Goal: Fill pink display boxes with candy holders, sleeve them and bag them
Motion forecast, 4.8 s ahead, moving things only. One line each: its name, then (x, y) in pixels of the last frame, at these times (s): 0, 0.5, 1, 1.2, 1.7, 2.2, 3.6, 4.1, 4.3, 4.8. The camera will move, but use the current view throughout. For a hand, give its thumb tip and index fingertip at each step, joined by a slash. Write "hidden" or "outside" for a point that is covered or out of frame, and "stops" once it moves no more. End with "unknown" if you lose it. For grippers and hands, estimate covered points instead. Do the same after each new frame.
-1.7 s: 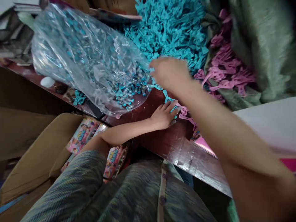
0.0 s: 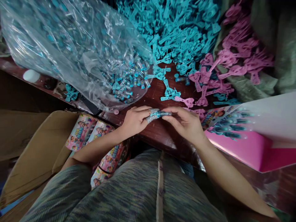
teal plastic candy holder: (155, 115) (141, 113) (131, 108) (143, 111) (155, 116) (204, 146) hidden hidden hidden hidden
teal plastic candy holder: (169, 89) (169, 89) (169, 89) (169, 89) (169, 89) (169, 89) hidden hidden hidden (151, 116)
clear candy tube with teal cap: (165, 114) (150, 112) (136, 100) (148, 102) (164, 110) (209, 143) hidden hidden hidden hidden
clear candy tube with teal cap: hidden hidden (149, 96) (154, 111) (164, 118) (211, 160) hidden hidden hidden hidden
left hand: (151, 116)/(157, 113) (138, 115)/(143, 111) (140, 112)/(137, 111) (148, 115)/(147, 113) (156, 120)/(155, 118) (196, 155)/(193, 151) (175, 95)/(183, 89) unknown
right hand: (163, 116)/(162, 113) (151, 103)/(153, 117) (149, 95)/(146, 90) (160, 113)/(155, 107) (169, 118)/(164, 121) (216, 169)/(217, 143) (201, 131)/(211, 117) (125, 92)/(129, 95) (125, 95)/(126, 94) (158, 120)/(157, 114)

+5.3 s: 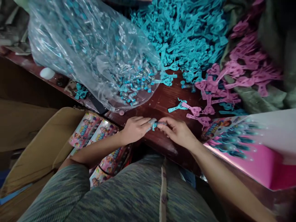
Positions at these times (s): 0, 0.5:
teal plastic candy holder: (154, 126) (142, 126)
clear candy tube with teal cap: (161, 124) (147, 125)
left hand: (149, 126)/(154, 122) (137, 128)/(141, 128)
right hand: (157, 125)/(157, 125) (146, 128)/(144, 126)

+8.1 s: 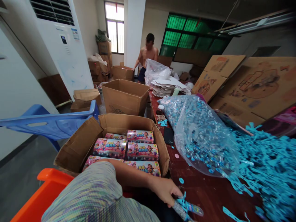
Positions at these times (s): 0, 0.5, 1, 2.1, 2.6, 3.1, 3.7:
teal plastic candy holder: (184, 205) (185, 207) (196, 219) hidden hidden hidden hidden
clear candy tube with teal cap: (196, 210) (197, 212) outside hidden hidden hidden hidden
left hand: (172, 212)/(175, 207) (172, 214)/(175, 209) outside/(186, 218) outside outside unknown

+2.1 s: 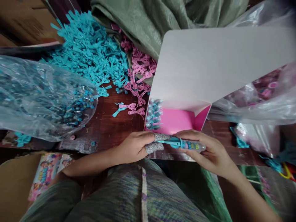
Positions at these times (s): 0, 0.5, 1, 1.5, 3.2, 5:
teal plastic candy holder: (173, 142) (172, 139) (171, 136) (168, 107) hidden hidden
teal plastic candy holder: (119, 110) (119, 110) (119, 110) (119, 110) (95, 136) (92, 144)
clear candy tube with teal cap: (194, 147) (191, 138) (189, 130) (178, 107) hidden hidden
left hand: (154, 145)/(159, 144) (149, 138)/(151, 140) (158, 146)/(165, 140) (152, 107)/(159, 106) (86, 142)/(87, 135) (83, 160)/(83, 155)
right hand: (182, 149)/(177, 134) (123, 147)/(103, 128) unknown

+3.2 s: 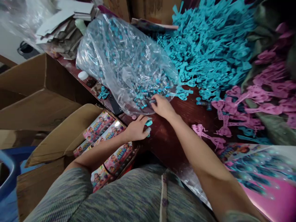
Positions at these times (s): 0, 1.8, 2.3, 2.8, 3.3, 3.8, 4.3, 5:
teal plastic candy holder: (148, 124) (144, 133) (127, 133) (132, 122) (160, 129) (187, 144) (255, 194) (279, 175)
clear candy tube with teal cap: (153, 102) hidden (129, 130) (134, 116) (168, 125) (209, 151) outside hidden
clear candy tube with teal cap: hidden hidden hidden (143, 107) (176, 139) (216, 165) outside outside
left hand: (147, 127)/(150, 121) (143, 142)/(141, 137) (126, 139)/(130, 135) (138, 127)/(135, 126) (165, 138)/(161, 136) (200, 160)/(204, 155) outside/(281, 218) (264, 165)/(272, 174)

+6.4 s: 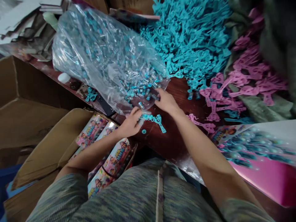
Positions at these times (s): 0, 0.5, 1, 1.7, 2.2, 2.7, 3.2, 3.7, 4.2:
teal plastic candy holder: (147, 117) (149, 118) (147, 120) (143, 123) (183, 139) (278, 192) outside hidden hidden
clear candy tube with teal cap: (156, 97) (159, 114) (156, 118) (150, 116) (190, 136) (272, 184) hidden hidden hidden
clear candy tube with teal cap: hidden hidden hidden (152, 127) (194, 146) (281, 207) outside hidden hidden
left hand: (144, 120)/(151, 116) (154, 119)/(152, 122) (144, 122)/(147, 120) (149, 129)/(146, 128) (179, 143)/(174, 142) (262, 198)/(250, 189) outside (239, 136)/(241, 133) (159, 122)/(161, 112)
right hand: (156, 101)/(154, 92) (155, 118)/(157, 111) (153, 122)/(155, 120) (156, 129)/(149, 124) (191, 154)/(188, 142) outside/(273, 202) outside (280, 168)/(282, 165) (266, 160)/(272, 160)

